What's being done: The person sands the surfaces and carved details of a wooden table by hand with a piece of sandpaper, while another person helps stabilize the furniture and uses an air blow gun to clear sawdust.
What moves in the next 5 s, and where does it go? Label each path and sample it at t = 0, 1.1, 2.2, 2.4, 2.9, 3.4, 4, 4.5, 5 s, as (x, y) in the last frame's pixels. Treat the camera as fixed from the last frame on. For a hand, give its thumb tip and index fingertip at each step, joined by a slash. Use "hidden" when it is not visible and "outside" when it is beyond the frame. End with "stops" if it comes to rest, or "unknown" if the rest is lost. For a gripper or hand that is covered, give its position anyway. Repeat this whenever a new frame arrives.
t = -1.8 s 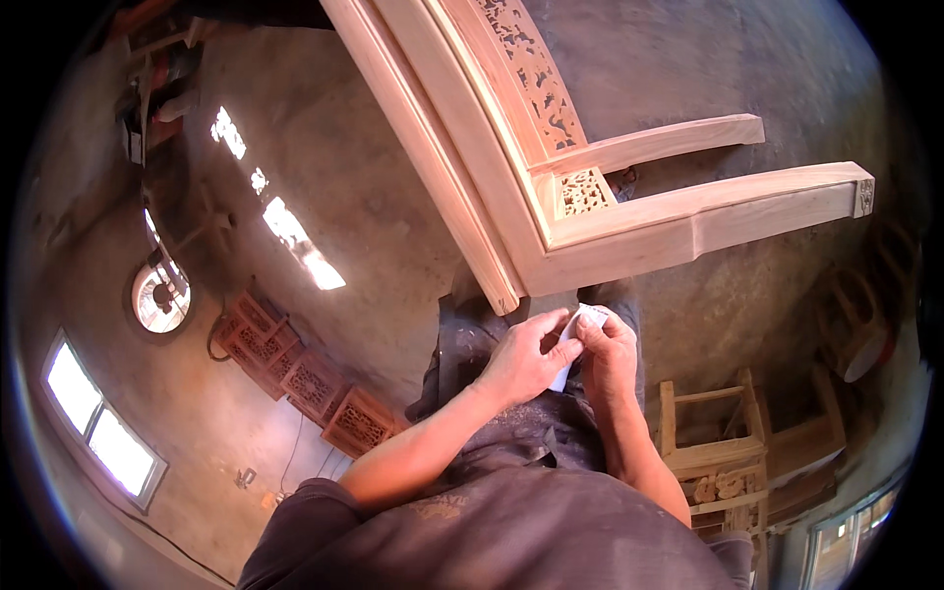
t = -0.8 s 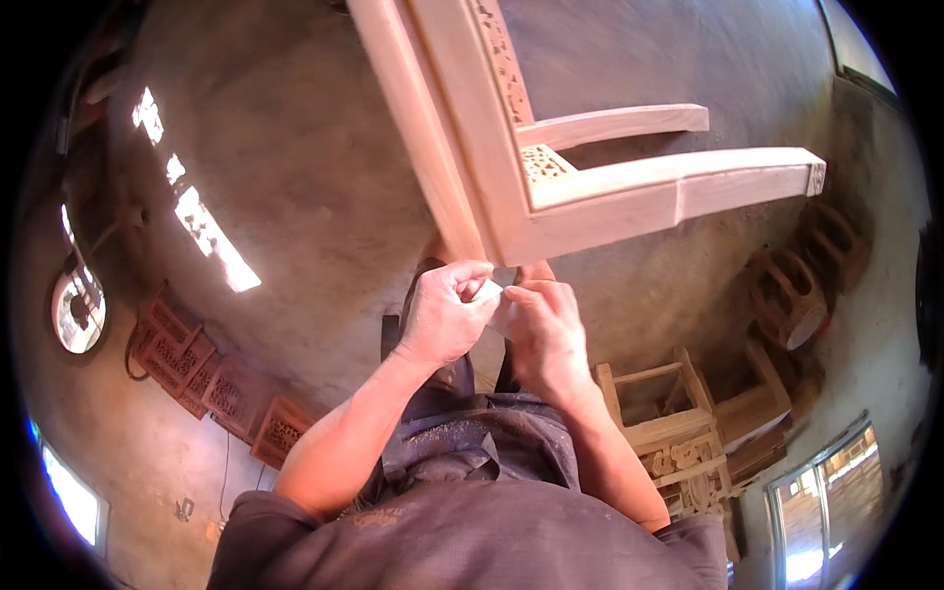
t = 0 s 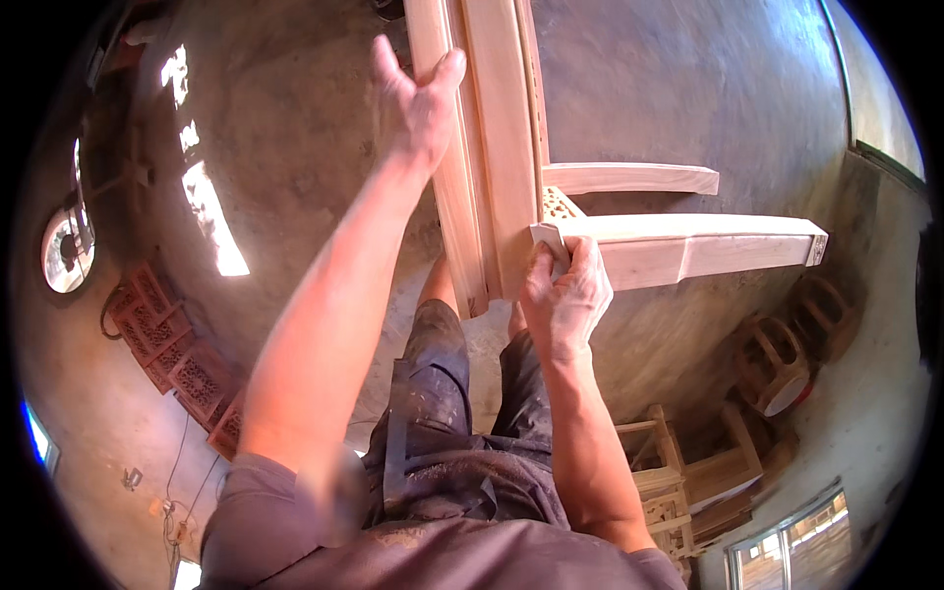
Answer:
folded piece of sandpaper: (549, 242) (561, 160) (552, 27) (545, 16) outside outside outside outside outside
left hand: (456, 56)/(383, 44) outside/(434, 19) (468, 9)/outside outside outside outside outside outside outside
right hand: (544, 248)/(558, 243) (556, 158)/(558, 164) (545, 26)/(552, 32) (538, 12)/(543, 18) outside outside outside outside outside

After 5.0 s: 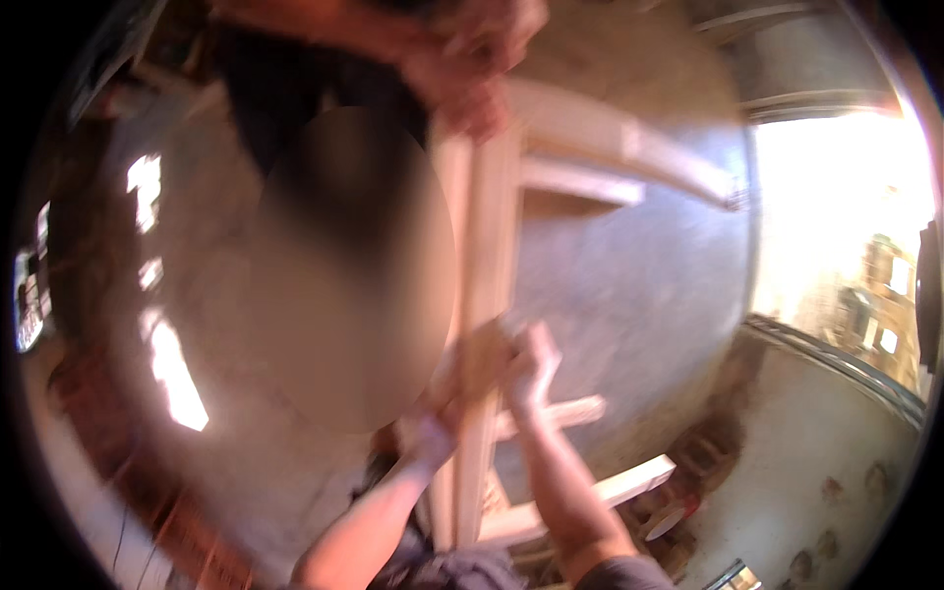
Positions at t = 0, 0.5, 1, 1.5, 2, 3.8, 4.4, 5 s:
folded piece of sandpaper: (513, 330) (518, 262) (535, 168) (562, 140) (516, 200) (508, 322) (496, 387) (471, 460)
left hand: (455, 400)/(422, 371) (459, 406)/(424, 376) (464, 405)/(429, 375) (468, 409)/(435, 378) (455, 403)/(420, 375) (450, 385)/(416, 359) (451, 384)/(418, 359) (432, 381)/(423, 368)
right hand: (506, 330)/(510, 331) (516, 262)/(522, 259) (538, 172)/(544, 171) (555, 152)/(562, 154) (513, 203)/(517, 190) (504, 344)/(509, 345) (497, 393)/(503, 399) (473, 461)/(476, 463)

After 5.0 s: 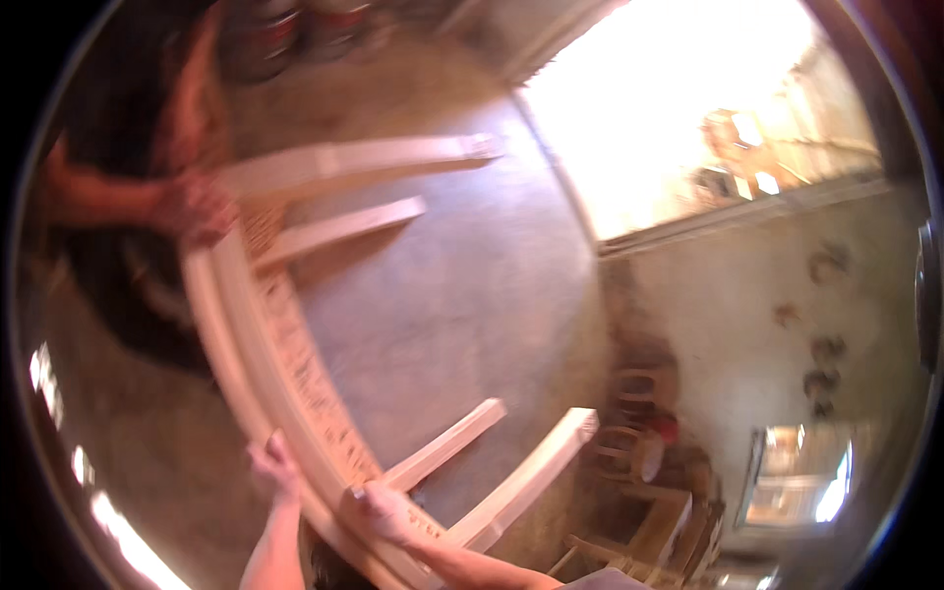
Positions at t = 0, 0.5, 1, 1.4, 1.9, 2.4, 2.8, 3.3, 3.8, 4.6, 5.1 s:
folded piece of sandpaper: (357, 494) (375, 500) (385, 508) (327, 402) (402, 529) (299, 291) (317, 348) (304, 320) (282, 231) (275, 205) (274, 206)
left hand: (276, 430)/(270, 425) (285, 423)/(254, 417) (288, 424)/(260, 417) (284, 415)/(259, 407) (287, 421)/(262, 418) (297, 422)/(263, 411) (303, 432)/(263, 418) (305, 438)/(267, 423) stops
right hand: (360, 494)/(363, 495) (371, 493)/(375, 497) (382, 504)/(381, 507) (329, 407)/(337, 409) (400, 528)/(404, 531) (301, 297)/(307, 298) (316, 350)/(320, 350) (305, 320)/(309, 322) (279, 236)/(285, 232) (273, 202)/(281, 199) (271, 207)/(282, 210)

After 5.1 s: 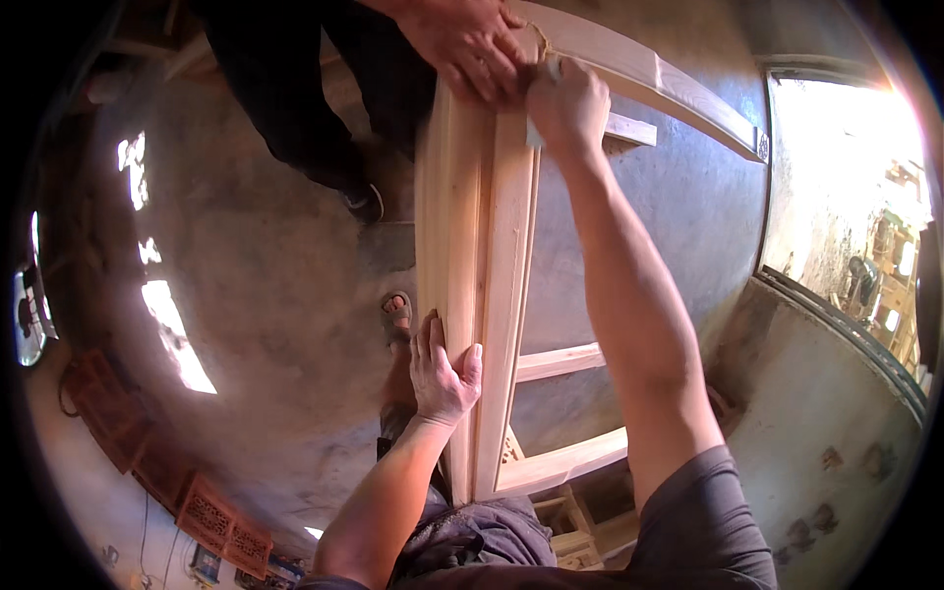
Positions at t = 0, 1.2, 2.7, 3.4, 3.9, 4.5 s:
folded piece of sandpaper: (546, 77) (497, 475) (542, 472) hidden hidden hidden
left hand: (477, 349)/(437, 319) (466, 341)/(439, 311) (458, 374)/(500, 363) (419, 526)/(417, 517) (439, 553)/(437, 550) (567, 524)/(562, 511)
right hand: (544, 77)/(552, 86) (499, 476)/(501, 480) (540, 472)/(541, 474) (570, 509)/(571, 505) (599, 515)/(599, 510) (653, 497)/(655, 494)

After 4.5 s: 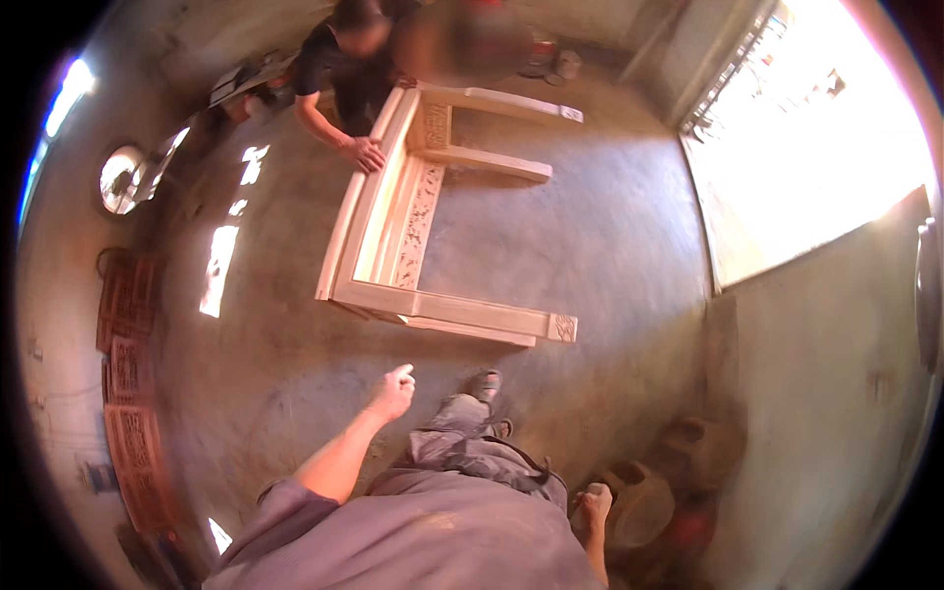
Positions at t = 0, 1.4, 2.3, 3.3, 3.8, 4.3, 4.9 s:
left hand: (412, 384)/(413, 371) (582, 367)/(572, 360) (518, 326)/(514, 333) (394, 167)/(379, 153) (405, 136)/(385, 124) (371, 241)/(346, 226) (558, 326)/(530, 332)
right hand: (582, 494)/(587, 492) (714, 336)/(719, 343) (688, 291)/(694, 297) (646, 241)/(657, 247) (643, 233)/(653, 239) (649, 231)/(652, 233) (662, 200)/(663, 205)

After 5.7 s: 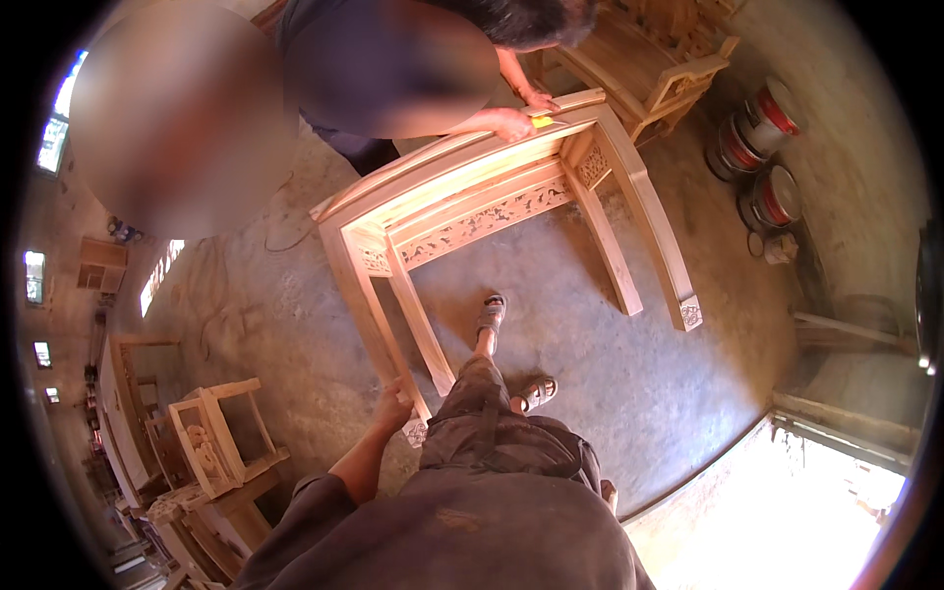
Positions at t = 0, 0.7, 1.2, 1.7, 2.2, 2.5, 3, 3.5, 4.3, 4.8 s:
left hand: (410, 400)/(399, 377) (408, 407)/(395, 389) (414, 408)/(404, 391) (420, 407)/(410, 390) (425, 410)/(417, 396) (425, 404)/(414, 387) (418, 408)/(404, 390) (399, 452)/(391, 437) (374, 552)/(372, 545) (416, 564)/(403, 553)
right hand: (597, 482)/(591, 489) (600, 464)/(599, 474) (604, 459)/(604, 468) (611, 452)/(611, 461) (618, 455)/(618, 463) (616, 461)/(616, 468) (600, 470)/(606, 470) (600, 478)/(598, 482) (548, 482)/(555, 486) (562, 474)/(569, 473)

